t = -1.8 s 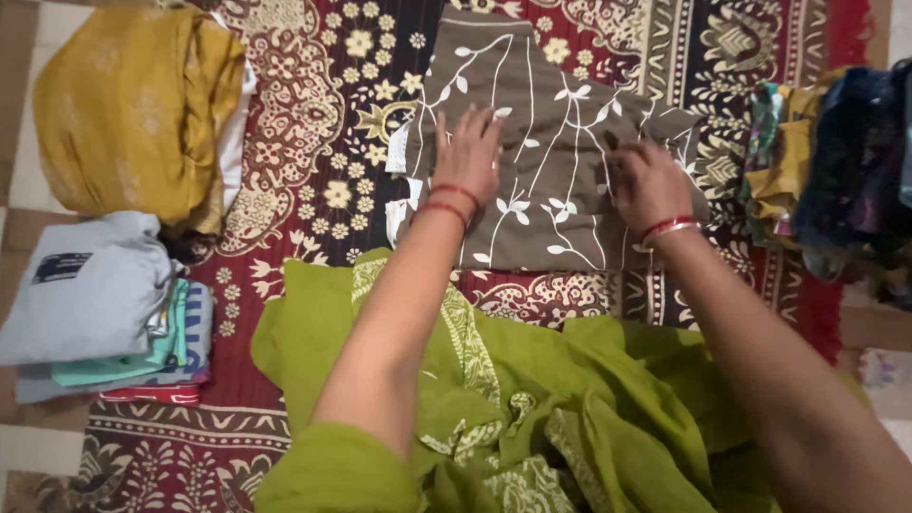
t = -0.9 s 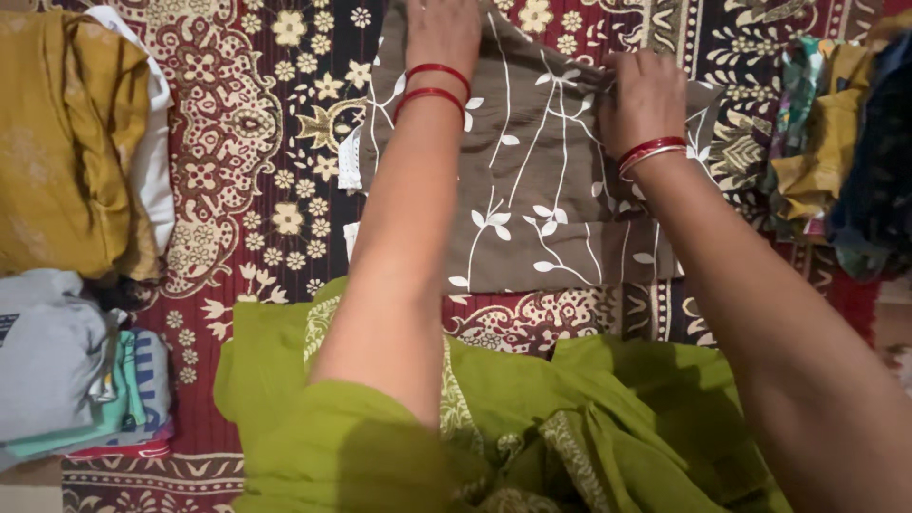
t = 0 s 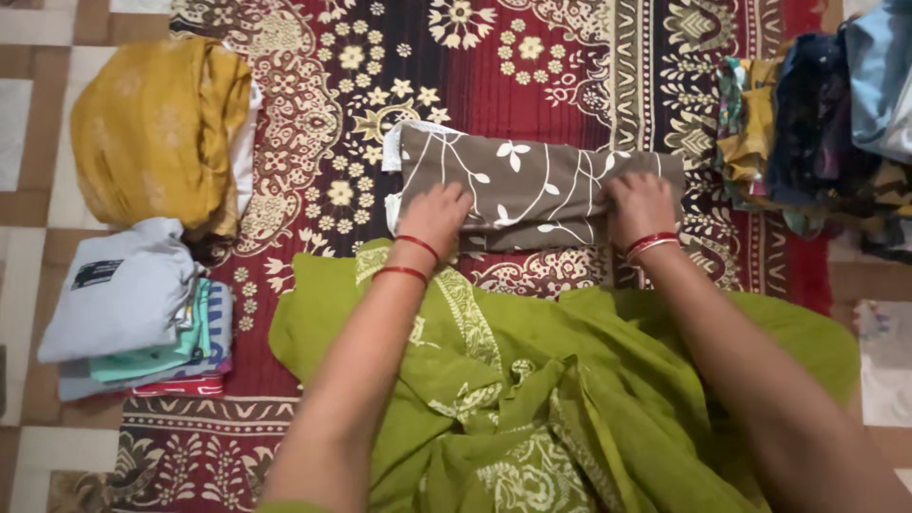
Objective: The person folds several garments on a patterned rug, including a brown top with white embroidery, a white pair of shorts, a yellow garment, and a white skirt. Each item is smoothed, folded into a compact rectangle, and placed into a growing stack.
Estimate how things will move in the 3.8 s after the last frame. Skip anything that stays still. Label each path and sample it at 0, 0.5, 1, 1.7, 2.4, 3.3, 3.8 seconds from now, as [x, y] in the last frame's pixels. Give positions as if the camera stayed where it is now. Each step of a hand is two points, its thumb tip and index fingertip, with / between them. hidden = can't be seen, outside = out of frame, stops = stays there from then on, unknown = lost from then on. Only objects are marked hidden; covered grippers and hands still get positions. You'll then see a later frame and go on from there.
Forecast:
brown top with white leaf embroidery and collar: [534, 190] [546, 190] [552, 192] [545, 188] [537, 196] [515, 203] [512, 206]
left hand: [459, 222]/[465, 204] [486, 197]/[478, 154] [476, 194]/[460, 154] [471, 208]/[463, 164] [567, 248]/[566, 221] [619, 238]/[624, 202] [622, 205]/[610, 184]
right hand: [613, 207]/[607, 197] [504, 209]/[510, 163] [475, 224]/[482, 169] [531, 247]/[551, 187] [578, 265]/[590, 212] [634, 209]/[662, 187] [630, 219]/[625, 203]

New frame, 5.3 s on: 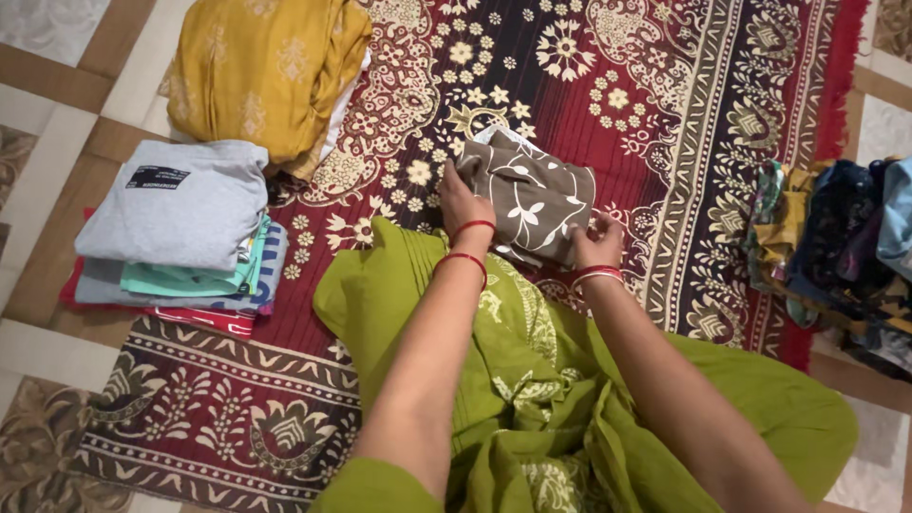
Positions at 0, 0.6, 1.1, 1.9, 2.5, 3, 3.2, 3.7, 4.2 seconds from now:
brown top with white leaf embroidery and collar: [527, 197] [534, 188] [622, 90] [587, 186] [583, 194] [590, 196] [587, 194] [583, 195] [578, 200]
left hand: [478, 195]/[445, 158] [545, 197]/[545, 182] [555, 135]/[578, 131] [561, 210]/[529, 166] [554, 229]/[576, 179] [568, 225]/[589, 197] [564, 210]/[580, 176] [555, 224]/[583, 188] [540, 185]/[532, 160]
right hand: [575, 226]/[596, 217] [573, 199]/[566, 203] [623, 160]/[636, 123] [611, 253]/[615, 219] [606, 188]/[614, 169] [621, 233]/[606, 219] [619, 213]/[610, 199] [603, 209]/[606, 204] [608, 219]/[634, 209]

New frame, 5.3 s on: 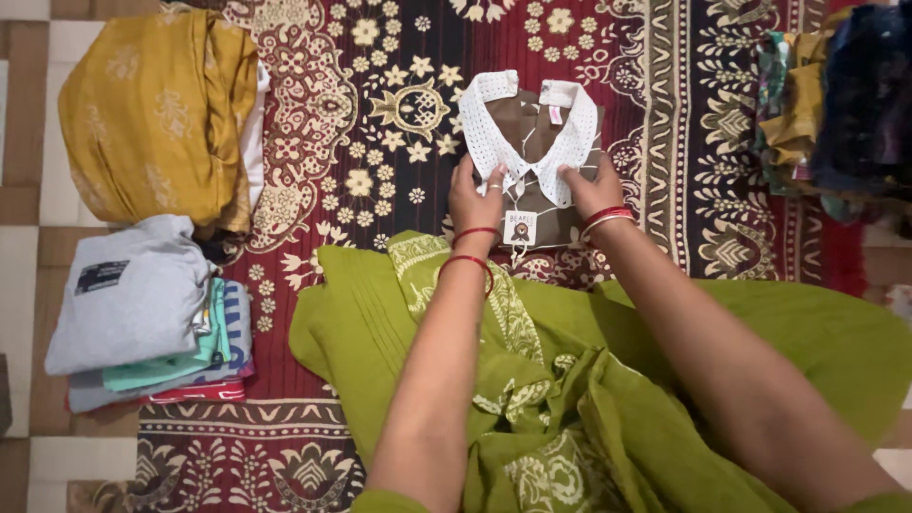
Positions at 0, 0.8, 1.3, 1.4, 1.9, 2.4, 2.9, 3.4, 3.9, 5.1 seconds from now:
brown top with white leaf embroidery and collar: [533, 164] [803, 130] outside outside outside outside outside hidden hidden hidden
light grey shorts with black side stripes: [128, 295] [128, 295] [128, 295] [128, 295] [128, 295] [128, 295] [128, 295] [128, 295] [128, 295] [30, 342]
left hand: [500, 169]/[480, 153] [670, 110]/[660, 76] outside outside outside outside [765, 77]/[792, 45] [564, 135]/[573, 121] [401, 138]/[410, 126] [128, 309]/[116, 297]
right hand: [563, 170]/[576, 156] [835, 98]/[895, 21] outside outside outside outside [845, 138]/[846, 74] [595, 190]/[579, 134] [427, 186]/[393, 141] [220, 317]/[167, 266]

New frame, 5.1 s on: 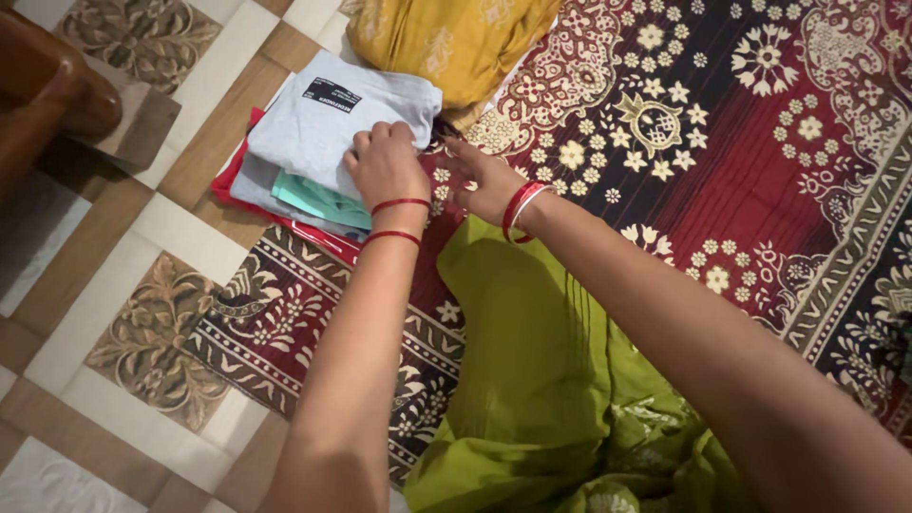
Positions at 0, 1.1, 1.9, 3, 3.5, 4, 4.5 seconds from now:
light grey shorts with black side stripes: [339, 121] [781, 224] [788, 284] [836, 308] [859, 353] outside outside
left hand: [410, 147]/[410, 133] [753, 260]/[777, 236] [709, 285]/[722, 239] [756, 362]/[774, 352] [783, 338]/[851, 313] [826, 331]/[863, 296] [790, 215]/[836, 209]
right hand: [459, 199]/[448, 136] [817, 277]/[852, 250] [783, 328]/[853, 318] [794, 328]/[832, 315] [822, 362]/[844, 347] outside outside

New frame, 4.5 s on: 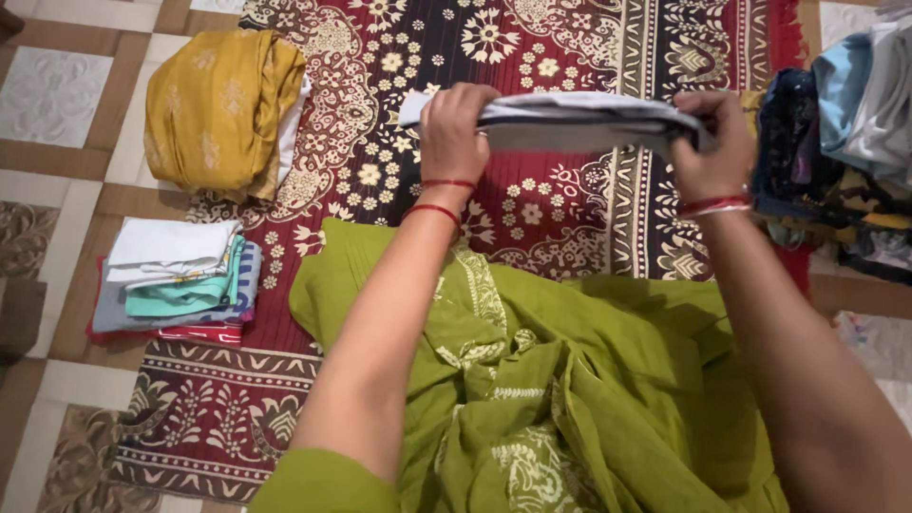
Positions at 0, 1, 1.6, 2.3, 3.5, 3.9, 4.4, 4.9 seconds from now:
light grey shorts with black side stripes: [563, 121] [528, 170] [532, 179] [542, 174] [552, 140] [550, 140] [563, 90] [553, 96]
left hand: [480, 129]/[494, 110] [471, 203]/[475, 197] [474, 220]/[479, 203] [483, 140]/[481, 135] [472, 212]/[476, 206] [466, 210]/[465, 203] [477, 37]/[484, 24] [487, 136]/[499, 109]
right hand: [676, 135]/[685, 111] [627, 225]/[606, 211] [615, 224]/[611, 206] [626, 161]/[637, 154] [609, 228]/[601, 225] [610, 226]/[606, 220] [649, 87]/[652, 71] [585, 154]/[585, 138]

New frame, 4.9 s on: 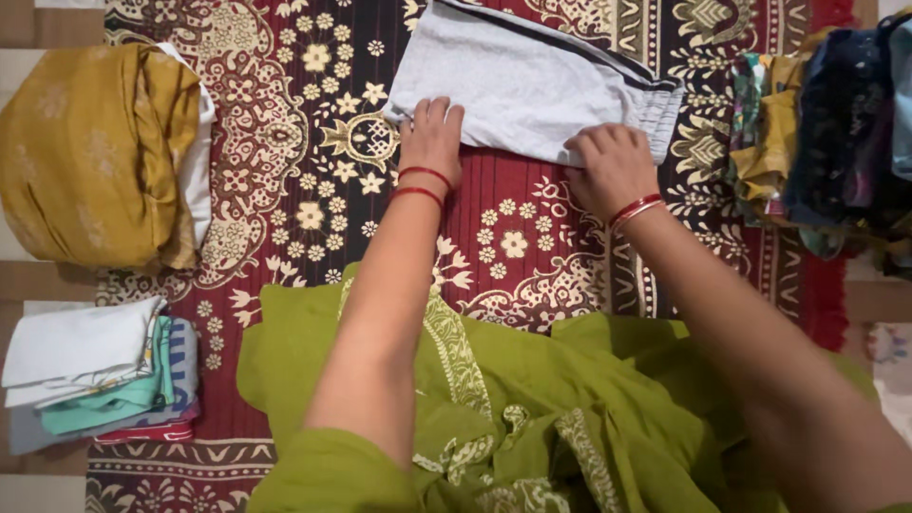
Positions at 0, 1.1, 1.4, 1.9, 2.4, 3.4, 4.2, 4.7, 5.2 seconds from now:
light grey shorts with black side stripes: [530, 86] [533, 202] [539, 211] [564, 207] [560, 198] [543, 201] [540, 203] [541, 199] [526, 205]
left hand: [447, 143]/[459, 106] [452, 256]/[446, 244] [420, 220]/[407, 209] [460, 240]/[450, 213] [463, 232]/[440, 215] [417, 204]/[421, 220] [449, 217]/[445, 204] [525, 269]/[526, 219] [545, 259]/[529, 214]
right hand: [578, 166]/[576, 144] [602, 244]/[594, 237] [572, 251]/[577, 243] [457, 204]/[467, 191] [469, 177]/[480, 147] [444, 241]/[447, 229] [497, 229]/[481, 216] [631, 235]/[621, 220] [587, 260]/[591, 247]

